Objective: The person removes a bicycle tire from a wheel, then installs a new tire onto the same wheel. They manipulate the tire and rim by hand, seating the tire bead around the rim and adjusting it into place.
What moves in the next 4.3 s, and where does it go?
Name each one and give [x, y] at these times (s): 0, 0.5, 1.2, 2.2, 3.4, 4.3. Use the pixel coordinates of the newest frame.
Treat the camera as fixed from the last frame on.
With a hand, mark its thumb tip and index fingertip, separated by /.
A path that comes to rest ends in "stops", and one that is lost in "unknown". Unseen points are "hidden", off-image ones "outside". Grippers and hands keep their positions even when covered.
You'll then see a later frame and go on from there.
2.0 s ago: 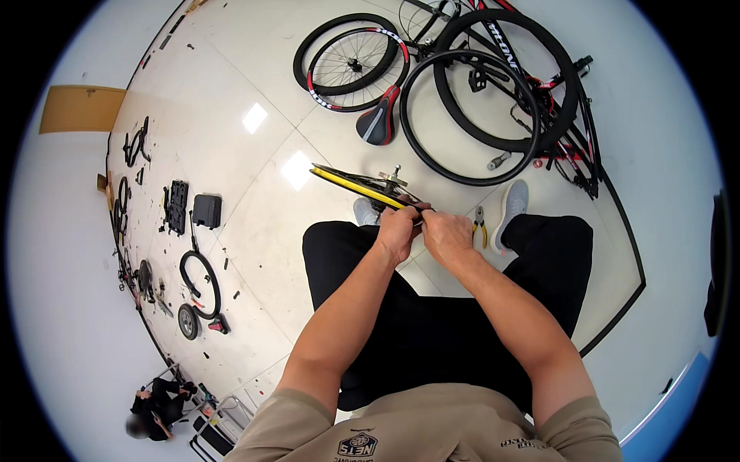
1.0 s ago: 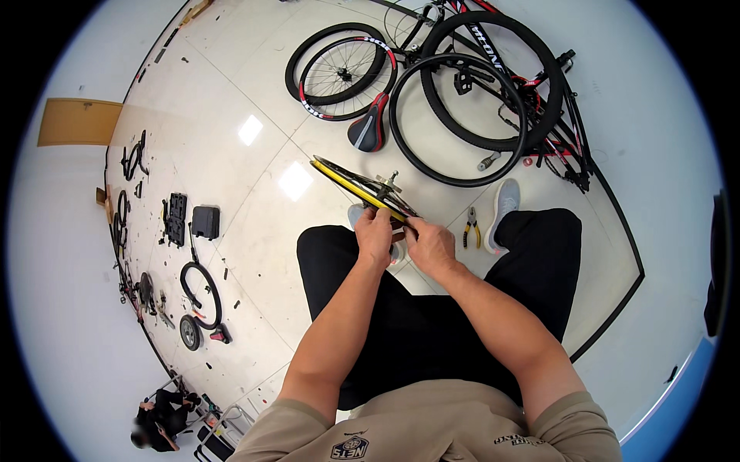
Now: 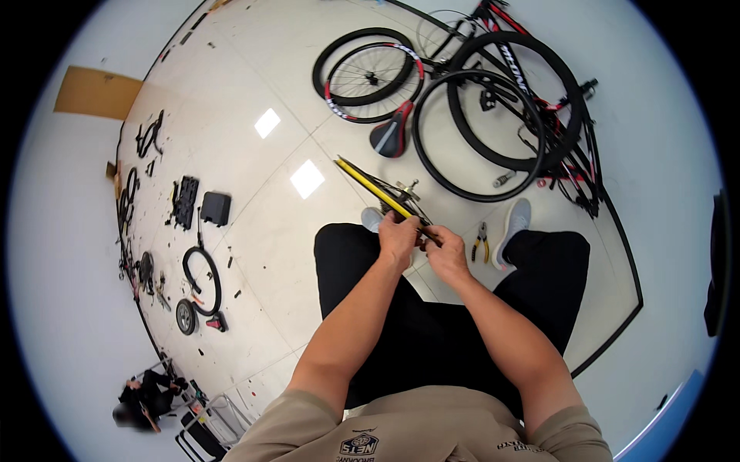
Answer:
spoked bicycle wheel with yellow rim tape: [387, 199] [398, 202] [396, 202] [396, 202] [403, 213] [400, 213]
left hand: [416, 219]/[413, 215] [410, 218]/[407, 215] [408, 217]/[405, 215] [405, 219]/[405, 218] [397, 228]/[404, 223] [399, 228]/[400, 223]
right hand: [428, 242]/[424, 230] [422, 246]/[420, 232] [420, 245]/[417, 230] [418, 238]/[413, 228] [412, 230]/[408, 224] [417, 231]/[419, 224]

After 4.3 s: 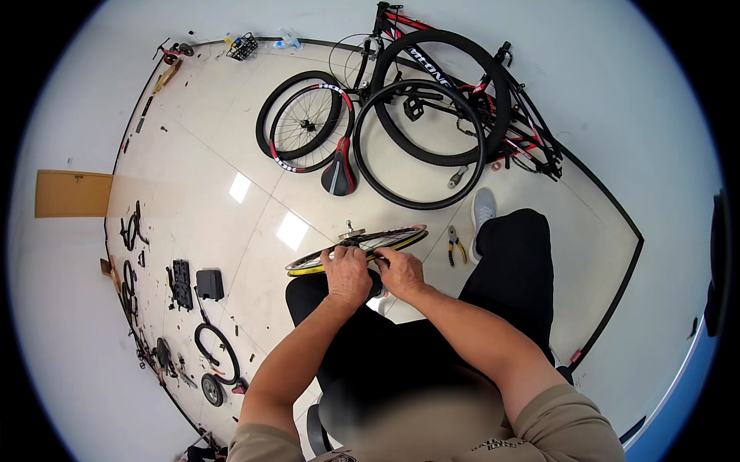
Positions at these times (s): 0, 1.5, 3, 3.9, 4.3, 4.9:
spoked bicycle wheel with yellow rim tape: [356, 249] [357, 249] [354, 250] [362, 237] [366, 241] [379, 253]
left hand: [359, 264]/[359, 259] [368, 266]/[363, 262] [349, 274]/[356, 270] [363, 236]/[369, 234] [352, 238]/[389, 240] [365, 248]/[383, 246]
right hand: [377, 261]/[377, 253] [376, 262]/[374, 259] [375, 246]/[378, 243] [383, 251]/[383, 254] [375, 241]/[377, 249] [391, 260]/[393, 265]

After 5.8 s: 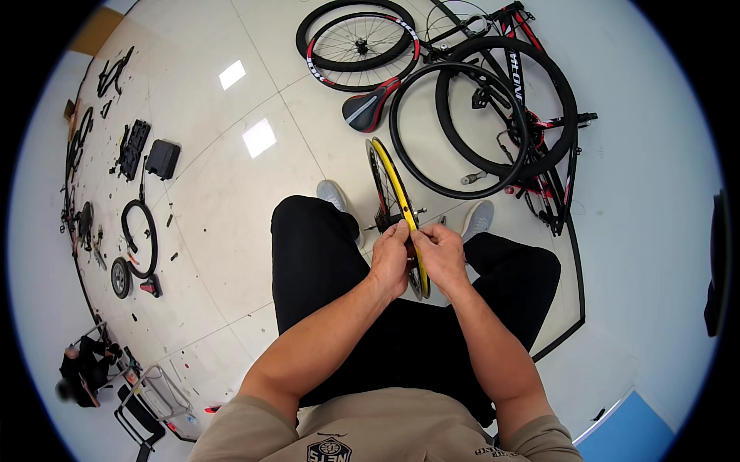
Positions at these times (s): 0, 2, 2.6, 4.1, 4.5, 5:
left hand: [403, 221]/[416, 226] [422, 235]/[421, 224] [418, 239]/[418, 222] [419, 235]/[416, 226] [421, 235]/[416, 225] [418, 240]/[414, 226]
right hand: [415, 232]/[412, 237] [420, 193]/[417, 181] [420, 195]/[416, 184] [423, 210]/[418, 202] [422, 199]/[421, 189] [422, 213]/[421, 210]

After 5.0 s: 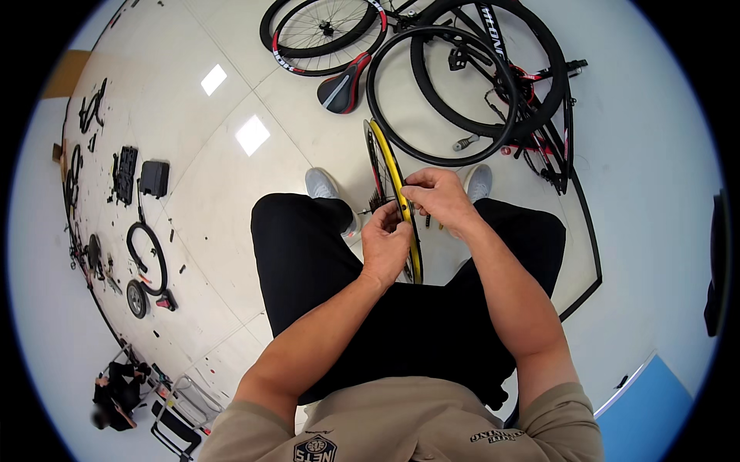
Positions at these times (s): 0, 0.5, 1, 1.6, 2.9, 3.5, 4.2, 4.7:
spoked bicycle wheel with yellow rim tape: [393, 202] [392, 205] [391, 197] [390, 161] [370, 192] [384, 191] [396, 180] [397, 177]
black bicycle tire: [442, 96] [442, 96] [442, 96] [440, 96] [434, 130] [413, 170] [419, 169] [420, 165]
left hand: [406, 219]/[401, 204] [388, 214]/[387, 207] [373, 195]/[379, 196] [369, 160]/[376, 165] [340, 160]/[360, 166] [372, 175]/[387, 176] [409, 166]/[420, 159] [414, 163]/[425, 156]
right hand: [405, 190]/[407, 186] [384, 193]/[386, 188] [415, 155]/[410, 152] [506, 126]/[508, 121] [437, 148]/[442, 136] [421, 170]/[430, 161] [434, 160]/[430, 165] [430, 155]/[427, 161]

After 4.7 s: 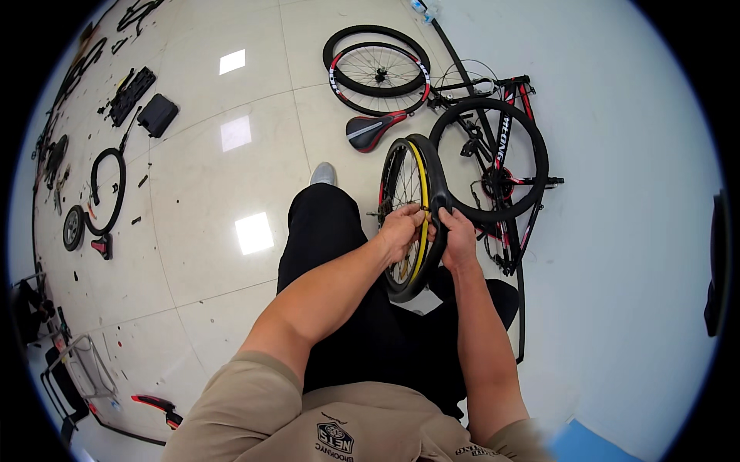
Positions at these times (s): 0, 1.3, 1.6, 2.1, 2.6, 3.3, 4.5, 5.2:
spoked bicycle wheel with yellow rim tape: [406, 216] [404, 217] [395, 209] [418, 189] [530, 147] [489, 151] [489, 150] [490, 156]
black bicycle tire: [416, 216] [411, 218] [400, 208] [427, 189] [505, 124] [472, 138] [471, 141] [486, 150]
left hand: [423, 210]/[431, 209] [432, 212]/[429, 214] [384, 182]/[393, 199] [404, 142]/[405, 160] [554, 9]/[552, 45] [621, 102]/[603, 106] [646, 162]/[628, 156] [650, 106]/[606, 112]
right hand: [442, 208]/[437, 211] [436, 217]/[429, 216] [401, 255]/[398, 254] [398, 240]/[392, 237] [455, 207]/[425, 199] [476, 210]/[457, 211] [480, 205]/[463, 206] [480, 199]/[463, 199]

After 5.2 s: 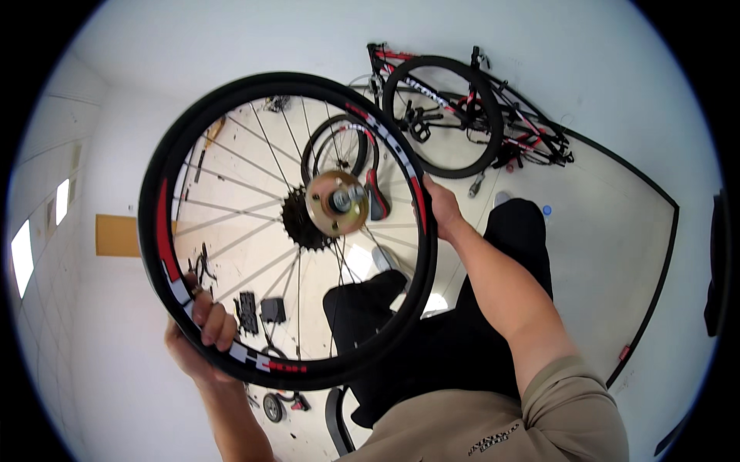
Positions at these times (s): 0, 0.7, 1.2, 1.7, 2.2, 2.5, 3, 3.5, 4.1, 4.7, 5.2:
spoked bicycle wheel with yellow rim tape: [295, 225] [316, 225] [327, 219] [363, 204] [396, 224] [397, 226] [395, 238] stops
black bicycle tire: [288, 229] [306, 221] [317, 218] [358, 206] [395, 224] [395, 227] [393, 239] stops
left hand: [174, 303]/[191, 271] [154, 313]/[217, 281] [189, 276]/[239, 244] [283, 197]/[312, 194] [352, 212]/[374, 217] [367, 222]/[383, 224] [360, 250]/[372, 245] [359, 256]/[370, 253] [357, 247]/[378, 245] [361, 256]/[374, 255] [357, 261]/[371, 261]
right hand: [427, 174]/[417, 192] [432, 146]/[425, 162] [434, 150]/[429, 159] [429, 178]/[422, 180] [407, 211]/[405, 213] [399, 231]/[400, 231] [385, 280]/[389, 269] [386, 280]/[389, 275] [380, 266]/[389, 263] [390, 280]/[394, 276] [388, 287]/[389, 281]

